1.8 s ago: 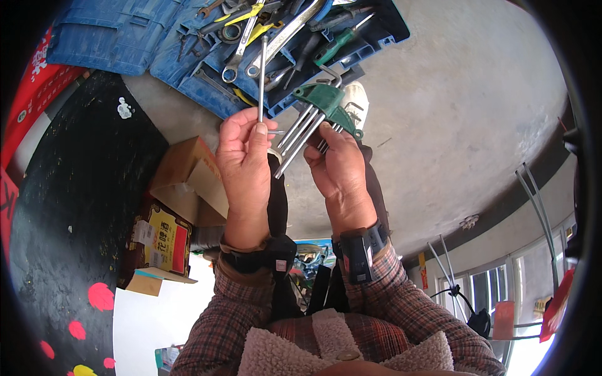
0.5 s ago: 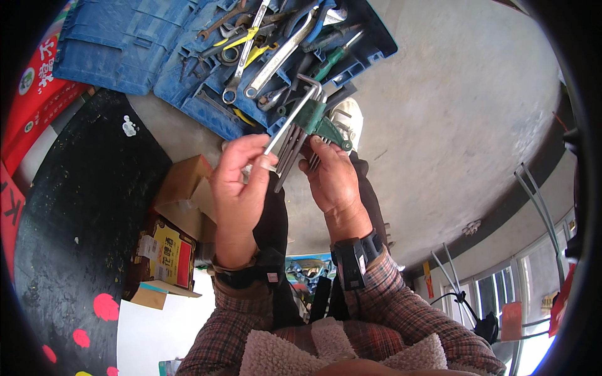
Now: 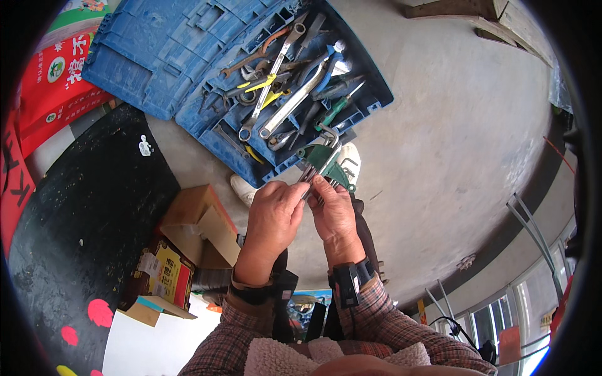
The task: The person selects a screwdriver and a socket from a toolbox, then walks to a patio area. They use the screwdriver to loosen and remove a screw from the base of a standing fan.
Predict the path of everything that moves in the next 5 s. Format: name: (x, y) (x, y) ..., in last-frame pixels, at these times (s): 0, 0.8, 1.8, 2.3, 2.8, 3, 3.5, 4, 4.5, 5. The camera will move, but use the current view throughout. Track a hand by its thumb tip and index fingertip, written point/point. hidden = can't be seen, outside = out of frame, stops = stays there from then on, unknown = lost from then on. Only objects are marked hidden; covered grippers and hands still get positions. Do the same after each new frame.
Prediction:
hex key set in green holder: (325, 164) (315, 167) (291, 175) (244, 163) (234, 143) (236, 154) (267, 185) (258, 183) (259, 181) (252, 177)
long silver hex key: (320, 169) (311, 162) (280, 171) hidden hidden hidden hidden hidden hidden hidden
left hand: (299, 201)/(304, 186) (307, 193)/(299, 185) (290, 190)/(285, 185) (247, 176)/(249, 174) (234, 151)/(238, 150) (233, 160)/(240, 159) (262, 198)/(266, 192) (264, 200)/(261, 192) (260, 199)/(266, 190) (250, 194)/(258, 189)
right hand: (318, 176)/(317, 175) (314, 179)/(304, 181) (298, 197)/(290, 187) (273, 208)/(268, 194) (269, 209)/(263, 199) (275, 204)/(270, 194) (274, 204)/(269, 198) (266, 209)/(261, 195) (265, 213)/(264, 193) (262, 214)/(260, 196)

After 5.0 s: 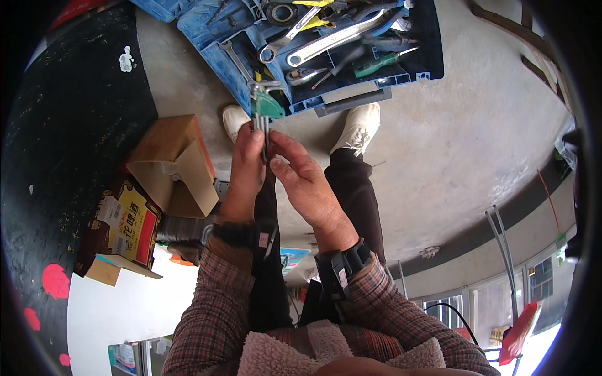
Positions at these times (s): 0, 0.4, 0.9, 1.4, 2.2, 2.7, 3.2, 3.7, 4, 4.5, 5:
hex key set in green holder: (264, 109) (238, 69) (235, 60) (234, 60) (235, 66) (233, 65) (244, 67) (250, 65) stops
left hand: (258, 131)/(268, 127) (256, 76)/(239, 79) (257, 65)/(232, 70) (259, 68)/(234, 69) (254, 76)/(228, 78) (247, 81)/(228, 75) (255, 87)/(233, 73) (253, 83)/(244, 72) (226, 91)/(224, 80) (229, 81)/(224, 72) (236, 97)/(235, 95)
right hand: (273, 160)/(272, 136) (276, 160)/(273, 139) (281, 158)/(275, 137) stops

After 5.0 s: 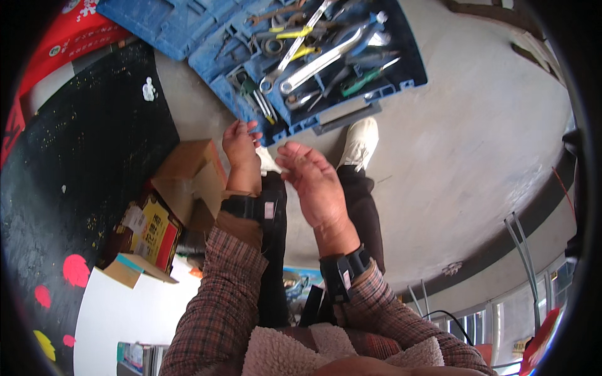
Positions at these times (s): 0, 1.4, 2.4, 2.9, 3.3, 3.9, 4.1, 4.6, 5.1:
long silver hex key: hidden (266, 119) (270, 113) (239, 98) (240, 96) hidden hidden hidden hidden
blue-handled pliers: (363, 33) (363, 33) (363, 33) (363, 33) (363, 33) (363, 33) (363, 33) (363, 33) (350, 27)
long silver ring wrench: (297, 42) (297, 42) (297, 42) (297, 42) (297, 42) (297, 42) (297, 42) (317, 12) (317, 8)
left hand: (243, 123)/(243, 121) (267, 148)/(270, 140) (267, 145)/(269, 136) (240, 115)/(238, 111) (246, 112)/(244, 110) (291, 39)/(284, 25) (284, 40)/(273, 30) (313, 34)/(304, 22) (328, 40)/(321, 39)
right hand: (298, 157)/(288, 147) (285, 169)/(281, 161) (296, 161)/(287, 154) (297, 156)/(287, 149) (299, 155)/(289, 147) (324, 145)/(314, 137) (329, 144)/(319, 136) (329, 142)/(320, 134) (333, 140)/(326, 131)

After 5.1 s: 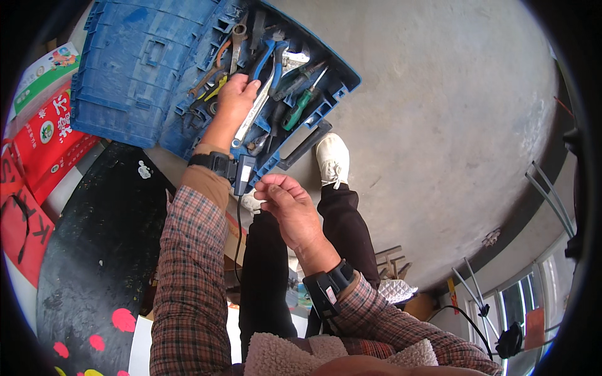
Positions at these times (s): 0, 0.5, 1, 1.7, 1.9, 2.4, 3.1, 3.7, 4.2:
blue-handled pliers: (268, 62) (231, 50) hidden hidden hidden (229, 61) stops
black-handled screwdriver: (257, 30) (257, 30) (260, 27) (254, 28) (250, 31) (219, 87) (284, 177) stops
left hand: (257, 82)/(253, 83) (220, 75)/(212, 72) (261, 32)/(253, 18) (257, 36)/(248, 19) (255, 38)/(246, 21) (211, 94)/(185, 84) (247, 195)/(251, 182) (246, 192)/(247, 177) (270, 193)/(258, 179)
right hand: (272, 186)/(264, 180) (272, 184)/(263, 179) (284, 174)/(274, 168) (295, 168)/(285, 160) (287, 173)/(278, 167) (280, 178)/(270, 172) (318, 164)/(312, 149) (324, 165)/(319, 149) (329, 162)/(324, 147)

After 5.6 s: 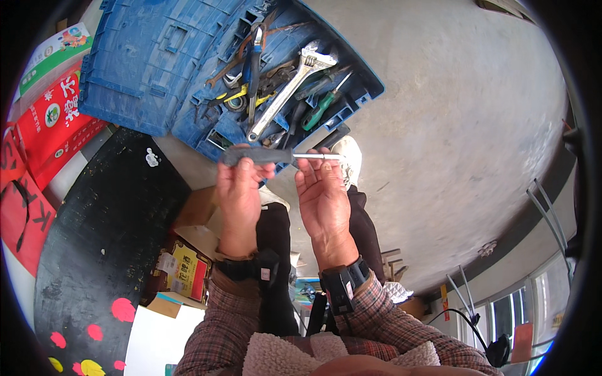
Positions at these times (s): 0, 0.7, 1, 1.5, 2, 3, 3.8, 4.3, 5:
black-handled screwdriver: (285, 156) (315, 44) (310, 37) (305, 41) (294, 52) (294, 52) hidden hidden hidden
green-handled screwdriver: (325, 104) (325, 104) (325, 104) (325, 104) (325, 104) (305, 81) (307, 85) stops
left hand: (244, 160)/(244, 145) (311, 55)/(298, 42) (303, 48)/(294, 37) (294, 49)/(286, 40) (302, 84)/(294, 73) (296, 106)/(286, 96) (265, 144)/(263, 140) (282, 144)/(282, 136) (289, 141)/(294, 145)
right hand: (326, 163)/(321, 151) (323, 166)/(314, 157) (327, 167)/(318, 158) (327, 169)/(316, 160) (315, 172)/(304, 163) (314, 177)/(304, 168) (261, 231)/(248, 236) (261, 219)/(244, 218) (265, 218)/(247, 213)

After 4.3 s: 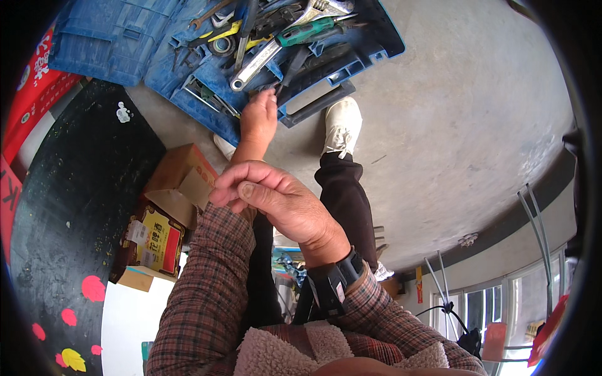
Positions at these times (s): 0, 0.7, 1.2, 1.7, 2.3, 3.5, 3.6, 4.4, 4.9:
black-handled screwdriver: (293, 70) (293, 79) (293, 114) (254, 133) (242, 135) hidden hidden hidden hidden
left hand: (272, 97)/(273, 89) (281, 95)/(286, 100) (286, 136)/(296, 142) (259, 149)/(274, 147) (247, 148)/(265, 144) unknown
right hand: (240, 186)/(218, 184) (245, 185)/(222, 177) (328, 138)/(327, 124) (285, 152)/(277, 142) (264, 169)/(262, 152) unknown

